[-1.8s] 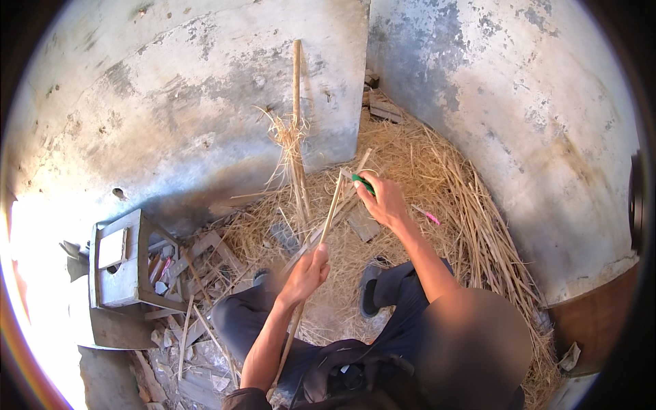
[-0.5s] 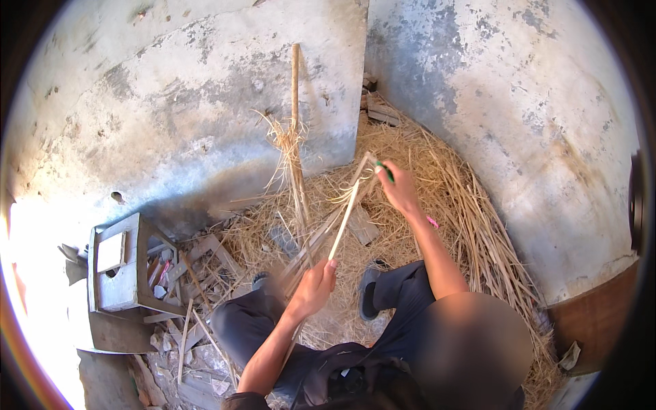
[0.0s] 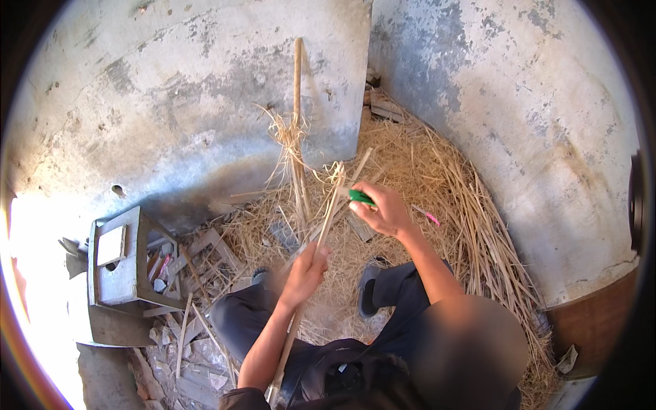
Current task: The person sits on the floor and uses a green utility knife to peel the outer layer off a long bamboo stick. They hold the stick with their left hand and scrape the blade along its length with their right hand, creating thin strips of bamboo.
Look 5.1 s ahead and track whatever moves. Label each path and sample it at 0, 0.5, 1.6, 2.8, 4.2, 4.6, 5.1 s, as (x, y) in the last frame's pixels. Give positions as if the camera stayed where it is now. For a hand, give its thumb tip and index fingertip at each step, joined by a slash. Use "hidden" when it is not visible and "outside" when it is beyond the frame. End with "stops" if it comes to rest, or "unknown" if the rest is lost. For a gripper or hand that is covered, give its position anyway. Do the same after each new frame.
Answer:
long bamboo strip: (310, 274) (302, 274) (307, 280) (313, 281) (311, 274) (325, 267) (334, 249)
green utility knife: (361, 197) (332, 221) (364, 191) (356, 191) (395, 173) (379, 183) (374, 190)
left hand: (324, 249)/(329, 257) (313, 247)/(311, 251) (324, 253)/(316, 255) (331, 256)/(319, 252) (320, 246)/(333, 257) (332, 265)/(341, 267) (336, 262)/(344, 255)
right hand: (352, 204)/(354, 199) (327, 227)/(330, 218) (351, 189)/(354, 188) (346, 195)/(351, 182) (374, 175)/(374, 165) (357, 179)/(353, 181) (355, 190)/(352, 192)

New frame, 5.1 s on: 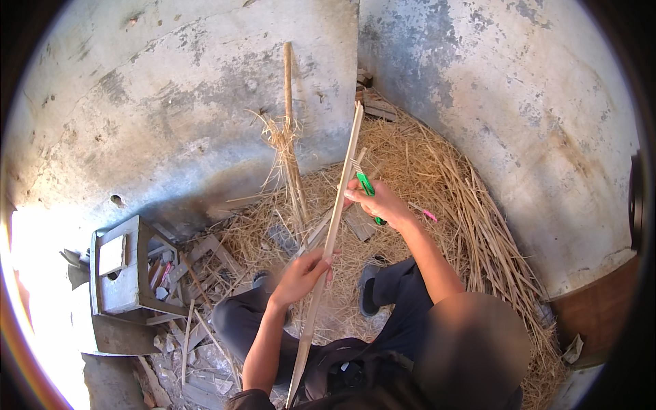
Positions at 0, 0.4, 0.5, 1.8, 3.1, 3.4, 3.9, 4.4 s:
long bamboo strip: (329, 249) (345, 235) (335, 233) (307, 216) (338, 227) (337, 227) (319, 231) (307, 228)
green utility knife: (367, 189) (389, 168) (389, 167) (326, 224) (372, 181) (365, 186) (347, 196) (325, 230)
left hand: (332, 262)/(340, 254) (333, 298)/(337, 296) (328, 277)/(333, 281) (306, 241)/(309, 260) (329, 261)/(332, 276) (326, 246)/(340, 254) (320, 248)/(318, 263) (310, 245)/(312, 256)
right hand: (348, 190)/(345, 192) (369, 164)/(365, 165) (376, 164)/(373, 165) (323, 232)/(324, 222) (359, 176)/(353, 174) (345, 187)/(339, 186) (338, 198)/(336, 196) (321, 236)/(324, 227)

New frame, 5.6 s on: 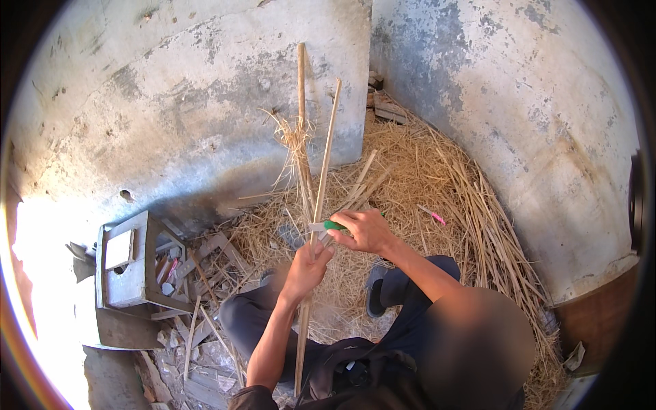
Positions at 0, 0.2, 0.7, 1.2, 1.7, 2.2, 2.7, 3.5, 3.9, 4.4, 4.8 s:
long bamboo strip: (315, 234) (321, 237) (345, 232) (324, 235) (321, 240) (318, 245) (320, 252) (336, 275) (353, 275) (317, 249) (313, 244)
green utility knife: (335, 225) (348, 204) (376, 188) (354, 205) (339, 221) (339, 218) (348, 207) (395, 165) (431, 169) (366, 190) (333, 227)
left hand: (332, 248)/(324, 258) (339, 257)/(325, 269) (341, 254)/(347, 270) (327, 240)/(339, 248) (324, 244)/(331, 249) (323, 247)/(325, 248) (326, 253)/(327, 253) (344, 269)/(341, 271) (356, 277)/(352, 279) (318, 246)/(329, 252) (310, 243)/(325, 251)
right hand: (331, 232)/(334, 222) (344, 205)/(350, 200) (358, 189)/(353, 190) (345, 213)/(346, 207) (334, 227)/(337, 218) (334, 225)/(337, 214) (341, 210)/(346, 201) (387, 163)/(393, 160) (422, 164)/(424, 170) (357, 192)/(359, 191) (329, 234)/(332, 224)

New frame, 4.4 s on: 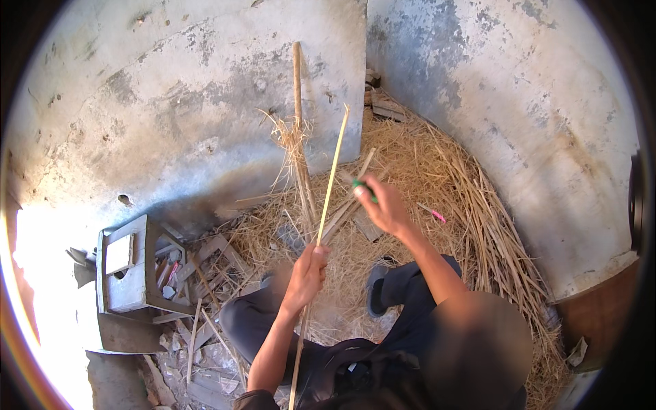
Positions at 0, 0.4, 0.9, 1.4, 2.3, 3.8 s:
green utility knife: (365, 190) (332, 228) (327, 233) (328, 230) (373, 176) (344, 228)
left hand: (318, 248)/(329, 254) (309, 245)/(325, 253) (308, 244)/(315, 258) (310, 244)/(315, 256) (324, 259)/(324, 265) (324, 248)/(328, 259)
right hand: (356, 193)/(357, 191) (328, 235)/(331, 225) (323, 240)/(326, 229) (324, 237)/(327, 227) (361, 180)/(365, 181) (341, 233)/(340, 224)

